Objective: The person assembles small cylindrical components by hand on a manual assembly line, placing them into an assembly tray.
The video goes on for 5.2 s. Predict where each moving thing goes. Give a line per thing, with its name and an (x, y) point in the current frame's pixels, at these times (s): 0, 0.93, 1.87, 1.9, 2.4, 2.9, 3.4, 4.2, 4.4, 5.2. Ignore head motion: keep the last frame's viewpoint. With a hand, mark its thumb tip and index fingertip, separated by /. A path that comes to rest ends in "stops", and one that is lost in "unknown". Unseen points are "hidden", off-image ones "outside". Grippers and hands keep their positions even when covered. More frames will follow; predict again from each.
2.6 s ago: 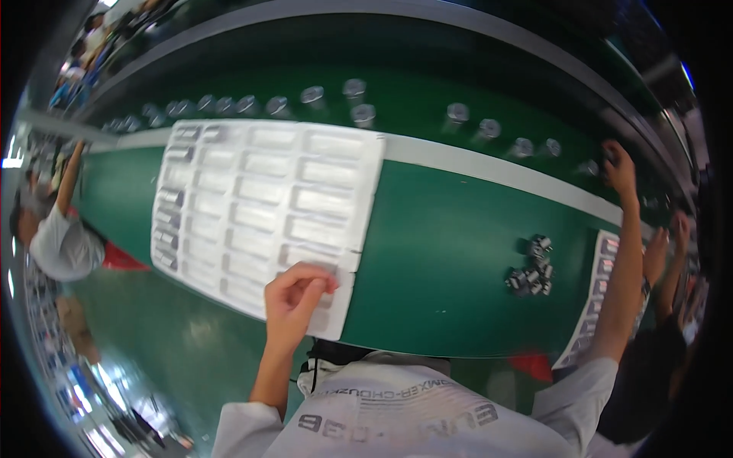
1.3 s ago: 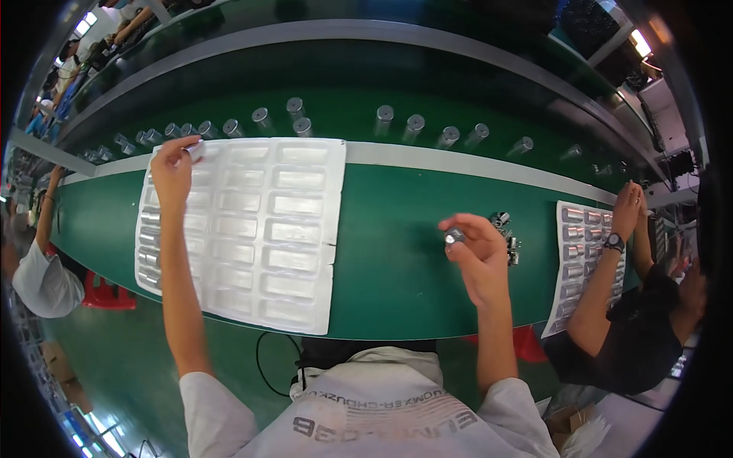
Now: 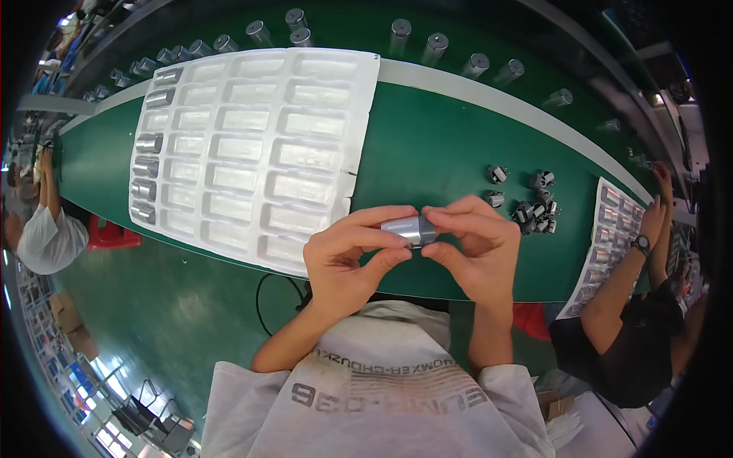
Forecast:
silver cylindrical sleeve: (401, 231) (409, 188) (532, 74) stops
silver cylindrical sleeve: (166, 97) (166, 97) (166, 126) (179, 136) (385, 244) (409, 245) (407, 244) (404, 247) (405, 246) (413, 244)
dark gray plug insert: (427, 231) (442, 185) hidden hidden hidden hidden hidden hidden hidden hidden
dark gray plug insert: (494, 199) (494, 199) (494, 199) (494, 199) (478, 199) (433, 244) (428, 242) (430, 247) (431, 247) (438, 247)
left hand: (405, 251)/(400, 239) (407, 227)/(405, 193) (148, 128)/(166, 101) (157, 139)/(182, 109) (369, 252)/(384, 225) (397, 236)/(412, 224) (400, 240)/(409, 222) (403, 249)/(408, 226) (405, 246)/(409, 225) (413, 243)/(421, 225)
right hand: (424, 250)/(432, 212) (446, 202)/(453, 174) (499, 187)/(489, 154) (498, 188)/(489, 156) (487, 203)/(482, 185) (431, 269)/(438, 240) (418, 264)/(432, 232) (419, 270)/(431, 235) (418, 273)/(431, 242) (420, 273)/(439, 241)

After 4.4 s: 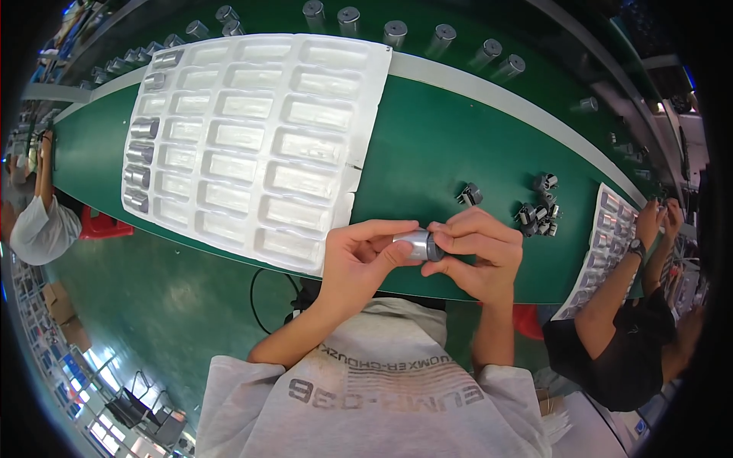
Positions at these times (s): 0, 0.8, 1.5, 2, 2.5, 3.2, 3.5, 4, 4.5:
silver cylindrical sleeve: (411, 245) (420, 242) (396, 235) (412, 248) (478, 133) (473, 45) stops
silver cylindrical sleeve: (155, 81) (155, 81) (155, 81) (155, 81) (155, 81) (143, 78) (139, 77) (369, 215) (406, 230)
dark gray plug insert: (435, 246) (443, 246) (489, 240) (432, 249) (497, 132) hidden hidden hidden hidden
dark gray plug insert: (470, 195) (470, 195) (470, 195) (470, 195) (470, 195) (470, 195) (478, 208) (478, 211) (449, 236)
left hand: (410, 244)/(414, 223) (419, 242)/(426, 224) (383, 230)/(393, 214) (405, 244)/(412, 225) (372, 220)/(381, 194) (158, 74)/(146, 83) (159, 65)/(151, 58) (378, 221)/(387, 183) (408, 244)/(397, 209)
right hand: (421, 272)/(436, 242) (424, 272)/(445, 240) (475, 269)/(500, 220) (419, 279)/(430, 230) (488, 153)/(497, 121) (457, 207)/(459, 171) (461, 215)/(465, 187) (469, 216)/(476, 182) (447, 236)/(451, 199)

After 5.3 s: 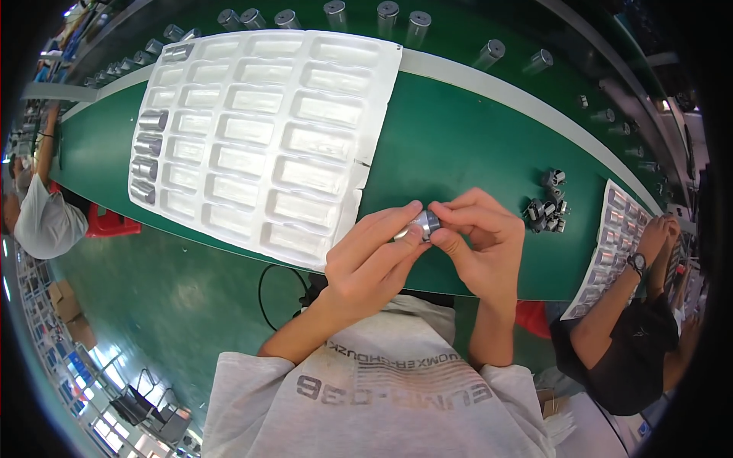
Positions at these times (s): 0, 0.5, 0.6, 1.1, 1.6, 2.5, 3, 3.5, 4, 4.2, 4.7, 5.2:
silver cylindrical sleeve: (415, 228) (522, 109) (562, 93) (469, 34) stops
silver cylindrical sleeve: (183, 52) (183, 52) (183, 52) (191, 70) (200, 87) (408, 214) (397, 206) (403, 217) (420, 232) (427, 237) (430, 233) (436, 239)
dark gray plug insert: (431, 221) (543, 114) (580, 102) hidden hidden hidden hidden hidden hidden hidden hidden hidden
dark gray plug insert: hidden hidden hidden hidden (543, 182) (478, 207) (453, 207) (444, 217) (434, 222) (453, 223) (458, 235) (458, 238)
left hand: (424, 238)/(416, 230) (383, 201)/(378, 145) (299, 123)/(298, 88) (167, 61)/(181, 41) (214, 102)/(196, 67) (407, 233)/(410, 191) (392, 215)/(395, 177) (401, 218)/(404, 189) (406, 207)/(427, 206) (423, 230)/(434, 219) (428, 248)/(436, 214) (435, 252)/(443, 216)
right hand: (431, 233)/(435, 208) (537, 122)/(542, 110) (565, 94)/(573, 85) (572, 135)/(564, 112) (548, 194)/(543, 170) (464, 219)/(480, 195) (455, 224)/(459, 187) (448, 232)/(446, 203) (437, 236)/(445, 204) (450, 239)/(462, 203) (458, 251)/(468, 220) (462, 246)/(464, 235)

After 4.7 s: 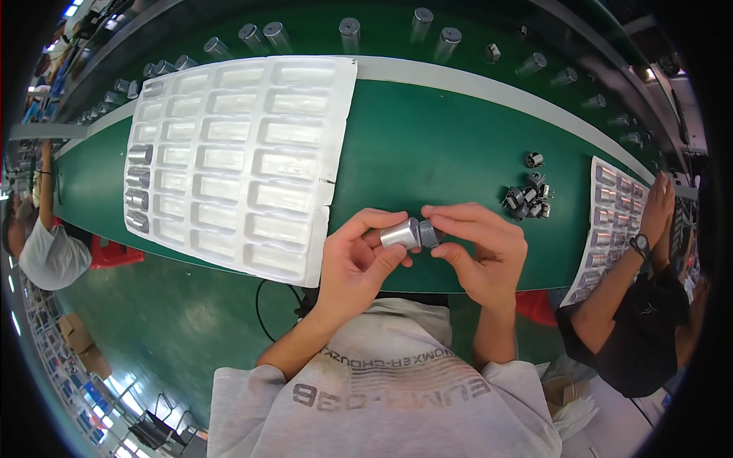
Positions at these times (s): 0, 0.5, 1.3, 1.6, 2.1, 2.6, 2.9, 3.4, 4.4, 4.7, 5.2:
silver cylindrical sleeve: (400, 235) (403, 240) (480, 86) (502, 66) (474, 50) (411, 40) stops
silver cylindrical sleeve: (152, 88) (152, 88) (152, 88) (152, 88) (152, 88) (152, 88) (152, 88) (152, 88) (152, 88) (155, 92) (193, 111)
dark gray plug insert: (427, 234) (428, 237) (497, 92) (515, 74) (491, 59) hidden hidden hidden hidden hidden hidden
dark gray plug insert: (493, 52) (493, 52) (493, 52) (493, 52) (493, 52) (444, 9) outside hidden hidden hidden (497, 138)
dark gray plug insert: (523, 31) (523, 31) (523, 31) (523, 31) (523, 31) (523, 31) (512, 14) (504, 4) hidden hidden hidden
dark gray plug insert: hidden hidden hidden hidden hidden hidden hidden hidden hidden (451, 154) (459, 135)
left hand: (401, 249)/(405, 216) (407, 253)/(411, 216) (368, 209)/(352, 148) (257, 202)/(258, 175) (260, 203)/(261, 183) (257, 204)/(259, 187) (246, 198)/(251, 186) (232, 196)/(238, 187) (141, 110)/(139, 110) (162, 83)/(149, 95) (204, 126)/(186, 104)
right hand: (429, 249)/(435, 218) (433, 244)/(433, 233) (497, 105)/(502, 96) (497, 72)/(500, 57) (478, 65)/(481, 45) (452, 51)/(456, 29) (435, 20)/(436, 8) (495, 27)/(493, 14) (551, 68)/(547, 48) (461, 165)/(454, 138) (473, 170)/(479, 140)

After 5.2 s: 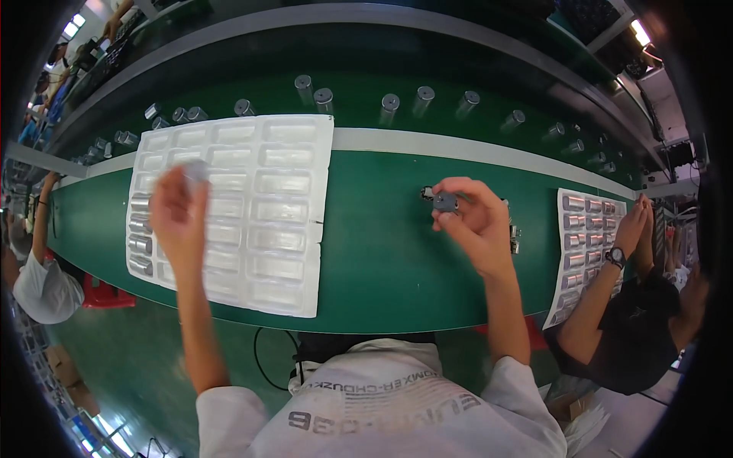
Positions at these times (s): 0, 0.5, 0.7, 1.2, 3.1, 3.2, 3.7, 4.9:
silver cylindrical sleeve: (195, 173) (386, 273) (386, 274) (381, 278) (327, 114) stops
silver cylindrical sleeve: (149, 204) (149, 204) (149, 204) (149, 204) (149, 204) (148, 212) (158, 223) (339, 286)
dark gray plug insert: (444, 203) (442, 243) (422, 267) (398, 273) hidden hidden hidden hidden
dark gray plug insert: (427, 194) (427, 194) (427, 194) (427, 194) (427, 194) (427, 194) (436, 199) (386, 267)
left hand: (204, 187)/(187, 164) (382, 287)/(376, 261) (385, 289)/(376, 267) (383, 294)/(375, 272) (144, 227)/(149, 205) (143, 224)/(148, 202) (144, 219)/(150, 201) (360, 278)/(363, 261)
right hand: (441, 222)/(444, 195) (442, 250)/(450, 233) (418, 278)/(434, 247) (406, 283)/(408, 264) (434, 195)/(420, 161) (429, 205)/(416, 178) (434, 213)/(440, 181) (385, 286)/(383, 267)

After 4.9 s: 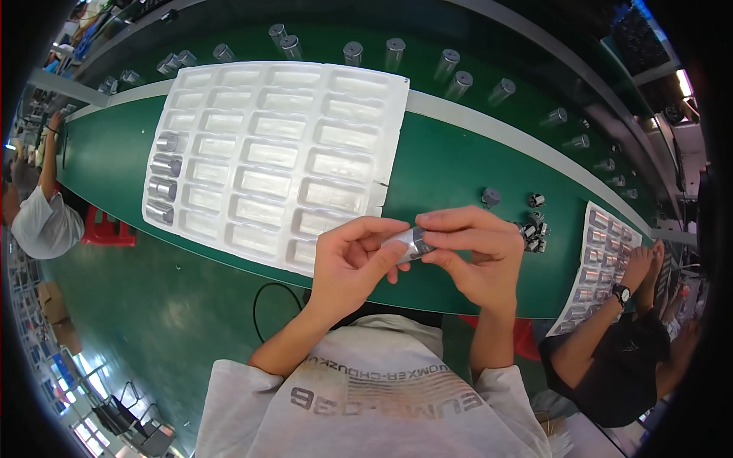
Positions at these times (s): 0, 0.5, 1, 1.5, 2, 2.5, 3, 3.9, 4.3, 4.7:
silver cylindrical sleeve: (405, 245) (405, 242) (395, 213) (530, 110) (519, 104) stops
silver cylindrical sleeve: (167, 142) (167, 142) (167, 142) (145, 155) (184, 129) (341, 183) (391, 237) (407, 243) (412, 244) (422, 244)
dark gray plug insert: (490, 197) (490, 197) (490, 197) (490, 197) (490, 197) (490, 197) (434, 225) (417, 232) (422, 235) (431, 239)
dark gray plug insert: (421, 239) (425, 246) (418, 223) hidden hidden hidden hidden hidden hidden hidden
left hand: (400, 245)/(405, 228) (401, 245)/(407, 229) (407, 233)/(408, 210) (154, 154)/(153, 142) (218, 137)/(210, 111) (335, 189)/(326, 163) (365, 231)/(375, 205) (403, 256)/(398, 229) (405, 259)/(407, 232) (418, 262)/(418, 234)
right hand: (425, 257)/(429, 237) (426, 263)/(430, 242) (420, 239)/(425, 220) (534, 115)/(537, 107) (495, 201)/(494, 188) (408, 239)/(406, 208) (428, 240)/(437, 204) (425, 242)/(426, 224) (426, 246)/(423, 216) (434, 253)/(435, 218)

